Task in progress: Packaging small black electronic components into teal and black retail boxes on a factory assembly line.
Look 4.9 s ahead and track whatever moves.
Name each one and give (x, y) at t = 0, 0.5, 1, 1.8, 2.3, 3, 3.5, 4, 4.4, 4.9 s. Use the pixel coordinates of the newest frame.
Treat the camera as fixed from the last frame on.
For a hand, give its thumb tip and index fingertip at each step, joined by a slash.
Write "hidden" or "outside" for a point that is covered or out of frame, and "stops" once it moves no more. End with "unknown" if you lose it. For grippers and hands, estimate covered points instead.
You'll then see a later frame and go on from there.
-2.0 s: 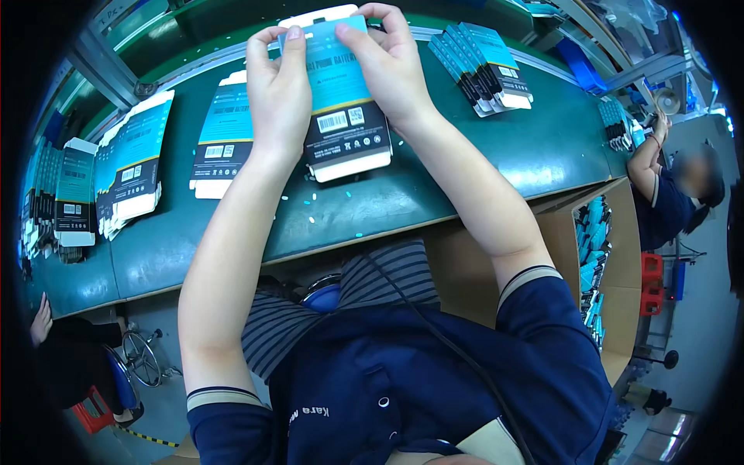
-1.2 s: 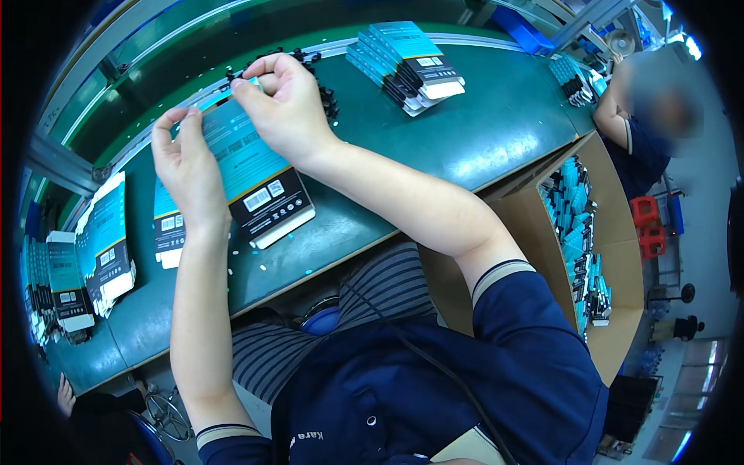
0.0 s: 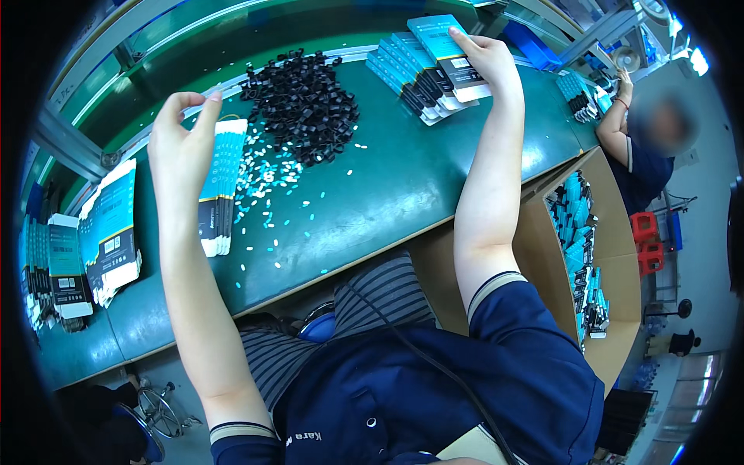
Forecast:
teal and black retail box: (214, 186) (210, 191) (217, 185) (262, 128) (276, 133) (284, 146) (300, 150) (328, 166) (319, 166) (235, 107)
small black plastic component: hidden hidden (331, 61) hidden hidden (309, 69) hidden hidden hidden hidden
left hand: (219, 93)/(199, 102) (234, 158)/(191, 143) (235, 159)/(194, 142) (242, 85)/(230, 84) (254, 77)/(295, 80) (288, 103)/(295, 84) (238, 81)/(289, 76) (293, 114)/(294, 114) (286, 112)/(282, 120) (242, 89)/(282, 73)
right hand: (451, 32)/(461, 43) (342, 52)/(328, 44) (337, 64)/(333, 59) (292, 65)/(285, 57) (287, 77)/(282, 66) (294, 75)/(305, 55) (300, 72)/(284, 56) (297, 107)/(287, 96) (296, 95)/(287, 88) (313, 55)/(307, 51)

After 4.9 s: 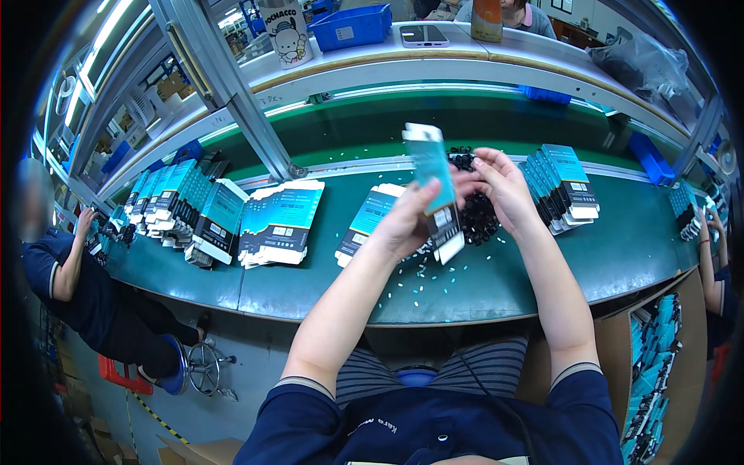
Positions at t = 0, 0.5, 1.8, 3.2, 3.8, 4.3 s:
teal and black retail box: (434, 189) (425, 185) (446, 230) (570, 180) (554, 183) (545, 184)
stack of teal and black retail boxes: (558, 188) (558, 188) (558, 188) (558, 188) (541, 190) (538, 189)
left hand: (436, 177)/(458, 170) (395, 151)/(434, 151) (425, 176)/(422, 178) (419, 163)/(418, 167) (431, 168)/(425, 171) (417, 167)/(416, 172)
right hand: (479, 160)/(474, 154) (449, 186)/(439, 212) (460, 170)/(454, 171) (570, 162)/(572, 167) (549, 168)/(550, 172) (540, 169)/(539, 172)

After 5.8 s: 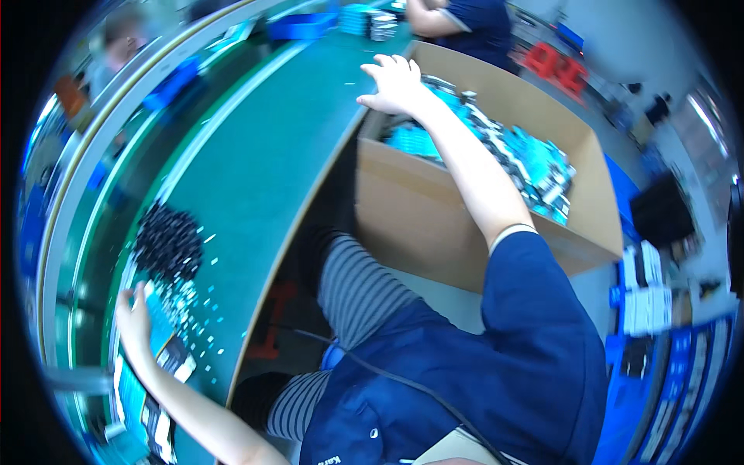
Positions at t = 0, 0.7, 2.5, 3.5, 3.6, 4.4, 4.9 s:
teal and black retail box: (160, 343) (166, 323) (157, 284) (158, 287) (159, 286) (172, 289) (146, 287)
small black plastic component: hidden (206, 202) hidden (148, 230) (150, 229) hidden hidden
left hand: (139, 285)/(131, 291) (168, 296)/(138, 311) (141, 254)/(144, 241) (145, 252)/(145, 236) (145, 251)/(145, 234) (158, 256)/(154, 249) (132, 253)/(163, 238)
right hand: (360, 100)/(365, 66) (205, 201)/(209, 195) (144, 231)/(136, 219) (146, 236)/(142, 225) (146, 236)/(143, 224) (150, 252)/(144, 247) (138, 219)/(132, 216)

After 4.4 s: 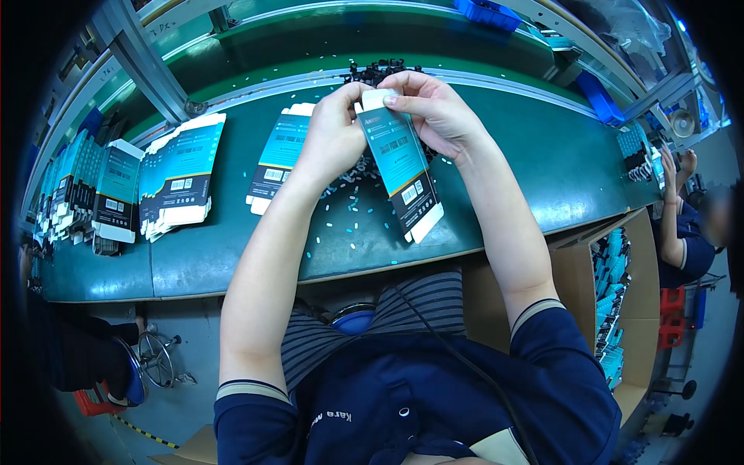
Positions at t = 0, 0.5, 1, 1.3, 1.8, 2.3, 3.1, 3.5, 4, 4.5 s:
teal and black retail box: (399, 163) (388, 131) (331, 100) (344, 106) (368, 127) (369, 145) (367, 158) (444, 98) (464, 117) (483, 137)
teal and black retail box: (279, 159) (279, 159) (279, 159) (279, 159) (279, 159) (279, 159) (279, 159) (279, 159) (304, 157) (339, 137)
left hand: (384, 109)/(383, 99) (389, 81)/(405, 105) (292, 51)/(350, 59) (296, 54)/(344, 59) (345, 71)/(349, 66) (342, 69)/(345, 78) (362, 77)/(346, 91) (311, 69)/(290, 71) (319, 124)/(281, 101) (342, 76)/(330, 71)
right hand: (387, 99)/(380, 86) (415, 66)/(406, 55) (372, 89)/(374, 128) (374, 93)/(366, 121) (394, 70)/(395, 52) (405, 60)/(393, 69) (391, 74)/(409, 80) (459, 71)/(452, 66) (448, 110)/(442, 91) (458, 102)/(459, 101)

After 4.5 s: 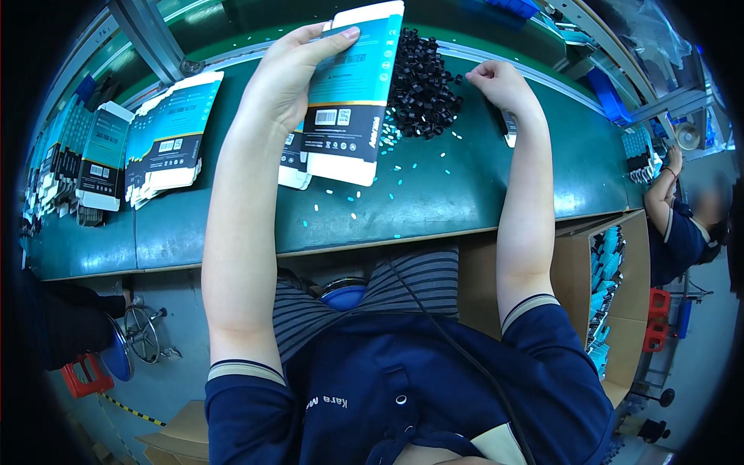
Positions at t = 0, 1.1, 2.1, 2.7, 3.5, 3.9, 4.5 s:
teal and black retail box: (351, 95) (394, 112) (410, 123) (433, 130) (425, 137) (412, 102) (369, 57)
left hand: (357, 35)/(342, 31) (388, 56)/(391, 55) (405, 66)/(409, 55) (402, 47)/(413, 49) (390, 70)/(380, 75) (434, 72)/(431, 87) (343, 1)/(381, 18)
right hand: (471, 79)/(472, 78) (414, 57)/(413, 45) (417, 58)/(422, 47) (428, 55)/(417, 40) (415, 67)/(406, 54) (444, 37)/(435, 27) (397, 53)/(387, 90)

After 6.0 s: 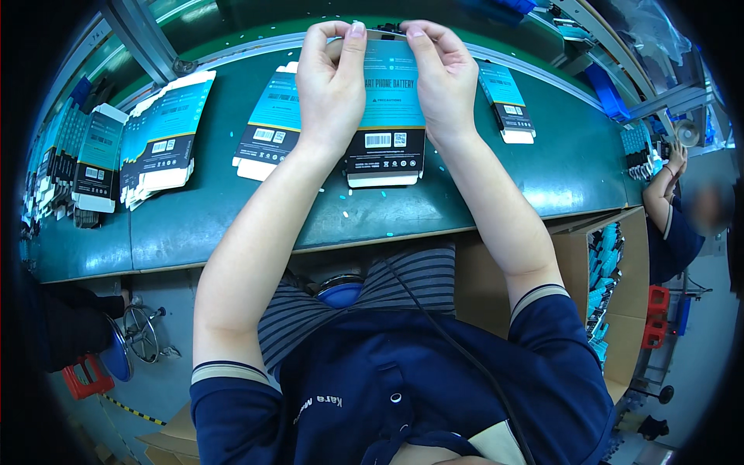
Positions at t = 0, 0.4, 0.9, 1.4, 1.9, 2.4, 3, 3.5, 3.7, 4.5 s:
teal and black retail box: (385, 107) (404, 105) (410, 76) (512, 95) stops
teal and black retail box: (272, 122) (272, 122) (272, 122) (294, 121) (294, 114) (358, 105) (396, 109) (399, 107) (399, 111) (425, 139)
small black plastic component: hidden hidden hidden hidden (452, 73) hidden hidden (428, 44) (429, 46) hidden
left hand: (360, 31)/(356, 37) (356, 39)/(345, 39) (346, 29)/(326, 43) (334, 91)/(290, 69) (315, 90)/(285, 51) (359, 47)/(343, 38) (397, 63)/(399, 50) (400, 64)/(404, 47) (403, 67)/(408, 46) (404, 63)/(411, 61)
right hand: (414, 29)/(407, 30) (404, 36)/(415, 39) (371, 60)/(377, 48) (504, 66)/(521, 76) (453, 80)/(454, 70) (422, 48)/(421, 35) (408, 46)/(417, 27) (411, 44)/(427, 31) (411, 48)/(427, 34) (422, 62)/(407, 47)

